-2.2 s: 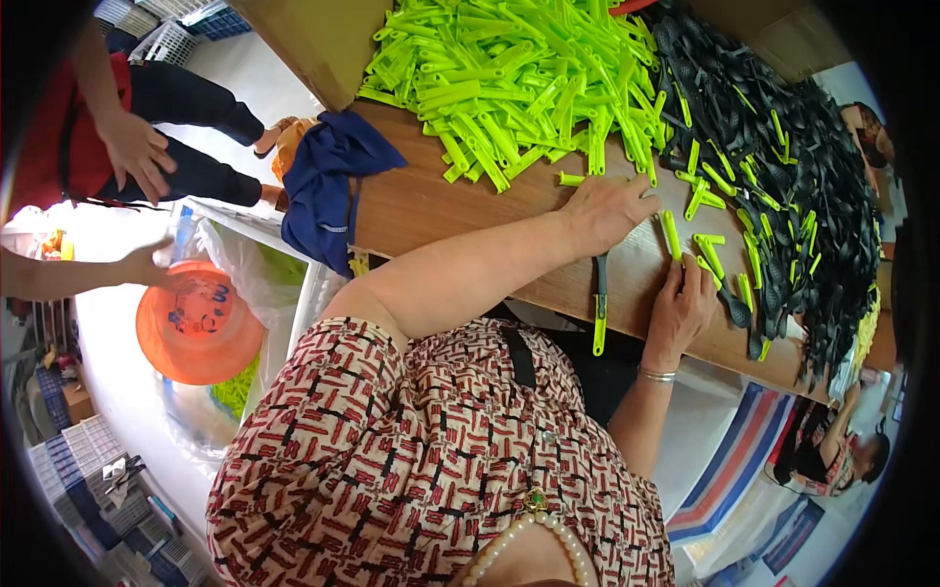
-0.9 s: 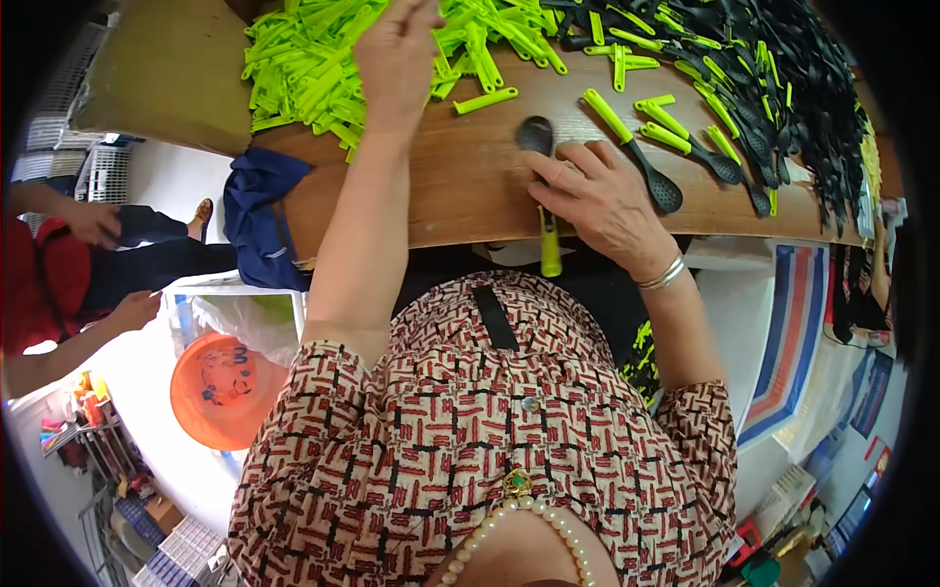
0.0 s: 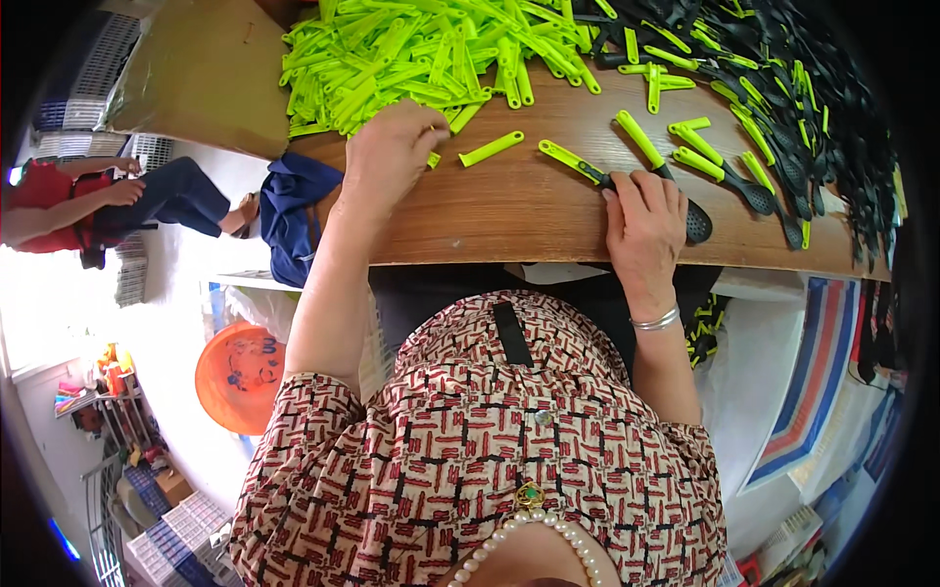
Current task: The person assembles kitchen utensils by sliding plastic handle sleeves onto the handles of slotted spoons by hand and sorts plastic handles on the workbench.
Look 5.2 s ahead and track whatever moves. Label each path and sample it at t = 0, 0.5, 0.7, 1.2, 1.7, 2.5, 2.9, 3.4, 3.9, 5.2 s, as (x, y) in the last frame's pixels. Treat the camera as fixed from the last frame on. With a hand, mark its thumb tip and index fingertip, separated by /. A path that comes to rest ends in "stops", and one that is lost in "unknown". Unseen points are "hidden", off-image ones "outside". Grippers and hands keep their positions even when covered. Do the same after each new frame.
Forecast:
black slotted spoon with green handle: (613, 183) (610, 181) (615, 180) (621, 179) (618, 178) (604, 183) (604, 179) (598, 174) (627, 141) (635, 148)
lime green handle sleeve: hidden (393, 157) (396, 168) (390, 158) (471, 108) (574, 152) (571, 156) (570, 159) (598, 126) (604, 117)
lime green handle sleeve: hidden hidden hidden hidden hidden hidden hidden hidden (426, 182) (344, 163)
left hand: (447, 135)/(440, 132) (390, 167)/(390, 147) (396, 177)/(395, 155) (398, 180)/(389, 145) (468, 126)/(446, 120) (580, 160)/(571, 132) (577, 161)/(563, 147) (576, 158)/(554, 140) (417, 196)/(414, 177) (352, 184)/(347, 143)
right hand: (611, 194)/(617, 175) (613, 194)/(620, 174) (618, 192)/(624, 175) (621, 189)/(630, 175) (619, 189)/(626, 174) (605, 191)/(610, 182) (601, 187)/(606, 176) (594, 179)/(606, 181) (608, 160)/(617, 139) (673, 85)/(671, 68)

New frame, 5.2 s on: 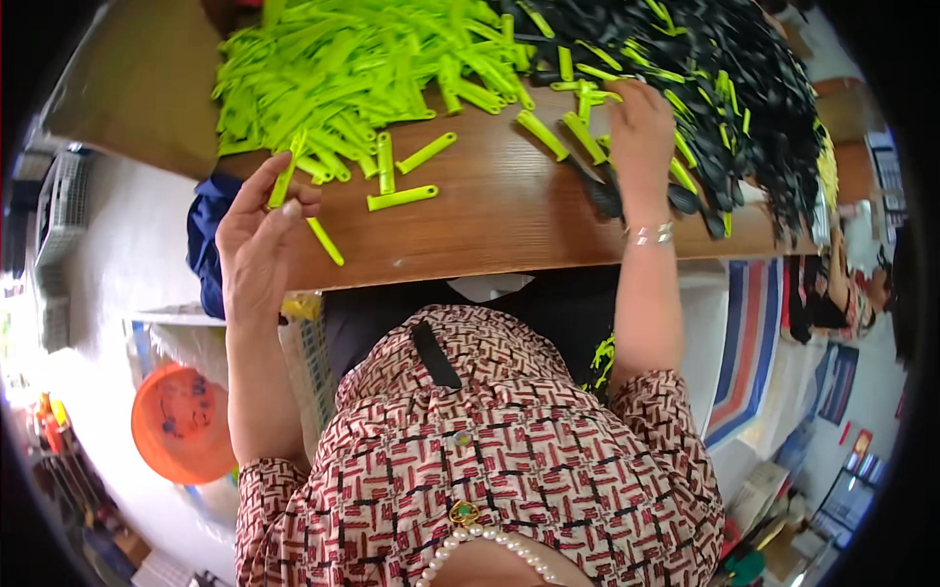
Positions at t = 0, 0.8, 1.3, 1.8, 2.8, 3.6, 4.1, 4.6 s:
black slotted spoon with green handle: hidden (574, 149) (517, 196) (510, 192) (532, 182) (519, 174) (521, 172) (541, 184)
lime green handle sleeve: (284, 179) (401, 176) (459, 199) (476, 196) hidden hidden hidden hidden
left hand: (292, 202)/(286, 159) (385, 188)/(389, 167) (462, 209)/(461, 190) (475, 203)/(477, 184) (507, 186)/(504, 183) (510, 174)/(508, 167) (509, 174)/(504, 166) (523, 177)/(520, 173)
right hand: (608, 102)/(607, 86) (528, 155)/(524, 140) (519, 207)/(516, 182) (517, 194)/(522, 189) (537, 190)/(541, 183) (530, 172)/(542, 174) (527, 169)/(542, 173) (543, 200)/(557, 183)

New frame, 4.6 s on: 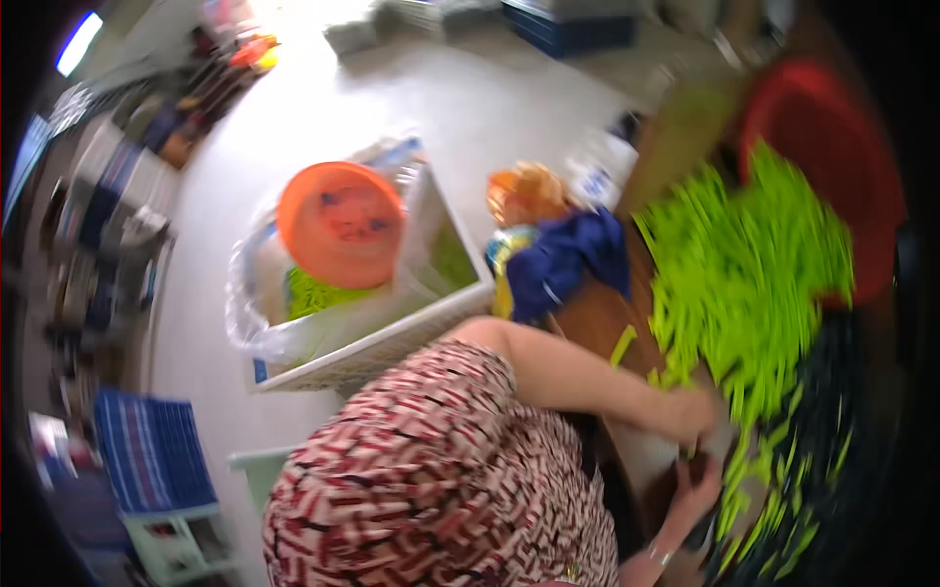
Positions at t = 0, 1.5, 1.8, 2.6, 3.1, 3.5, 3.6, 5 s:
black slotted spoon with green handle: (690, 455) (681, 466) (717, 480) (712, 477) stops
lime green handle sleeve: hidden (691, 435) (734, 456) (729, 453) stops
left hand: (689, 440)/(689, 435) (669, 386)/(686, 388) (641, 322)/(664, 326) (632, 321)/(652, 331) (685, 333)/(702, 331) (700, 354)/(708, 349) (698, 356)/(706, 353) (652, 417)/(666, 418)
right hand: (677, 462)/(693, 462) (682, 460)/(689, 467) (717, 472)/(726, 475) (720, 458)/(731, 443) (753, 523)/(760, 515) (752, 533)/(766, 520) (745, 531)/(775, 511) (780, 529)/(805, 515)

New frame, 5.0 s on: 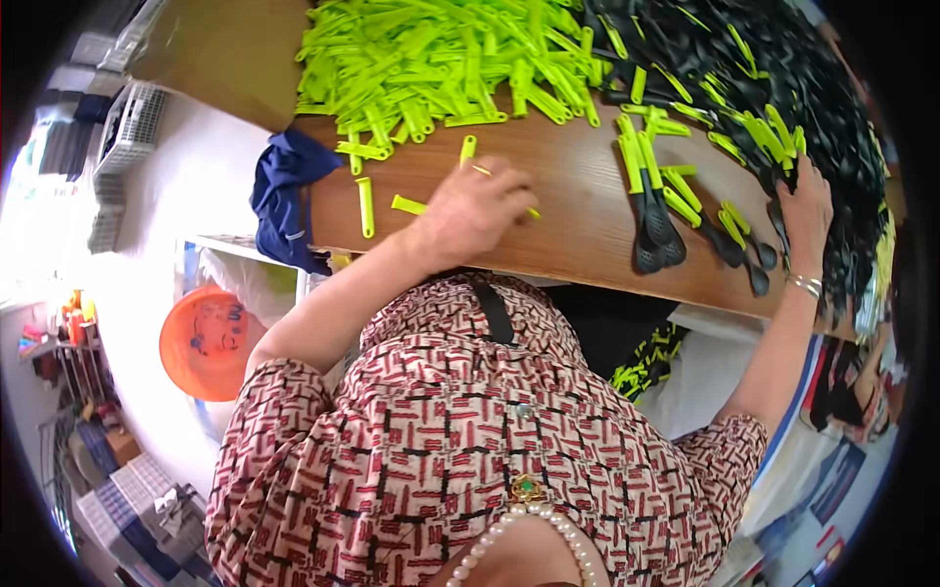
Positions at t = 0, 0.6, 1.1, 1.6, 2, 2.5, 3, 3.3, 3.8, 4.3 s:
bunch of black and green slotted spoons: (786, 169) (648, 163) (618, 169) (640, 165) stops
black slotted spoon with green handle: hidden hidden hidden (599, 196) (563, 227) (555, 233) (557, 228) (580, 229) (607, 215) (629, 203)
lime green handle sleeve: hidden hidden hidden (486, 162) (473, 166) (526, 220) (533, 219) (553, 207) (581, 192) (603, 179)
black slotted spoon with green handle: hidden hidden hidden (599, 182) (555, 184) stops
left hand: (513, 210)/(527, 198) (543, 120)/(559, 108) (533, 73)/(540, 64) (479, 164)/(494, 149) (473, 177)/(485, 158) (525, 229)/(544, 217) (525, 227)/(547, 214) (557, 238)/(555, 230) (596, 228)/(588, 223) (181, 258)/(172, 242)
right hand: (782, 184)/(794, 152) (633, 169)/(635, 154) (619, 176)/(629, 138) (611, 200)/(610, 183) (569, 240)/(576, 229) (555, 242)/(562, 227) (555, 238)/(563, 228) (584, 232)/(587, 222) (605, 218)/(608, 216) (625, 201)/(631, 203)

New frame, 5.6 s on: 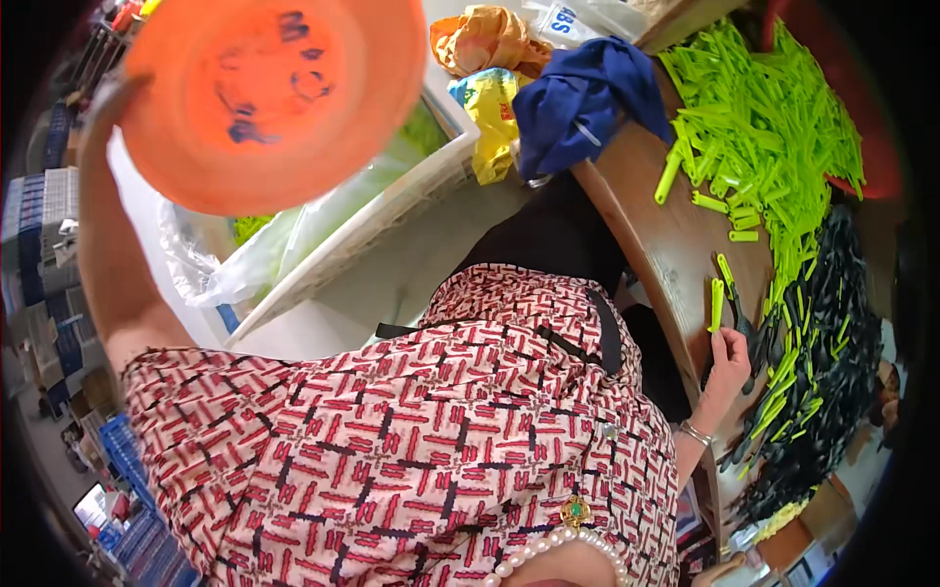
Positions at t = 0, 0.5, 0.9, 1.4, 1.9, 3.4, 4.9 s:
orange plastic basin: (273, 81) (372, 93) (350, 95) (445, 85) stops
black slotted spoon with green handle: (733, 304) (733, 304) (733, 304) (733, 304) (733, 304) (718, 300) (707, 301)
lime green handle sleeve: hidden hidden hidden (672, 185) (661, 183) (715, 267) (723, 285)
left hand: (160, 72)/(155, 77) (269, 122)/(271, 126) (224, 151)/(233, 136) (441, 19)/(449, 4) (653, 178)/(663, 166) (707, 250)/(710, 248) (710, 239)/(720, 231)
right hand: (716, 338)/(718, 337) (695, 326)/(700, 328) (695, 333)/(697, 334) (680, 334)/(692, 333) (680, 334)/(690, 340) (694, 289)/(704, 289) (694, 289)/(698, 293)

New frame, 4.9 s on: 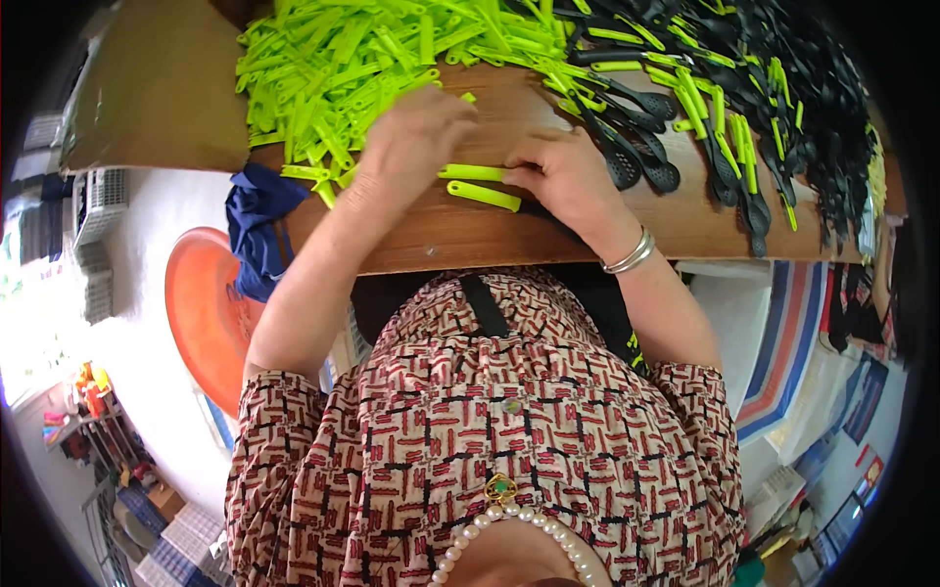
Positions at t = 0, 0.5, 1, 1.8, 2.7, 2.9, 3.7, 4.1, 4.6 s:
black slotted spoon with green handle: hidden (593, 129) (547, 136) (533, 140) (531, 141) (533, 147) stops
lime green handle sleeve: hidden (468, 114) (451, 114) (518, 135) (509, 137) (501, 147) (514, 145) (514, 145) hidden
black slotted spoon with green handle: hidden hidden hidden (599, 113) (599, 113) (599, 113) (579, 125) (566, 127) (564, 129)
lime green handle sleeve: hidden hidden hidden hidden hidden hidden (411, 81) (545, 119) (547, 123)
left hand: (467, 133)/(467, 116) (454, 116)/(458, 100) (435, 113)/(445, 100) (502, 132)/(512, 123) (516, 139)/(519, 129) (501, 150)/(511, 135) (408, 99)/(413, 83) (545, 112)/(546, 100) (548, 116)/(544, 105)
right hand: (512, 172)/(522, 167) (587, 137)/(588, 121) (552, 144)/(554, 136) (548, 154)/(540, 143) (555, 176)/(542, 144) (556, 177)/(539, 143) (580, 136)/(580, 122) (565, 139)/(566, 116) (562, 138)/(566, 121)

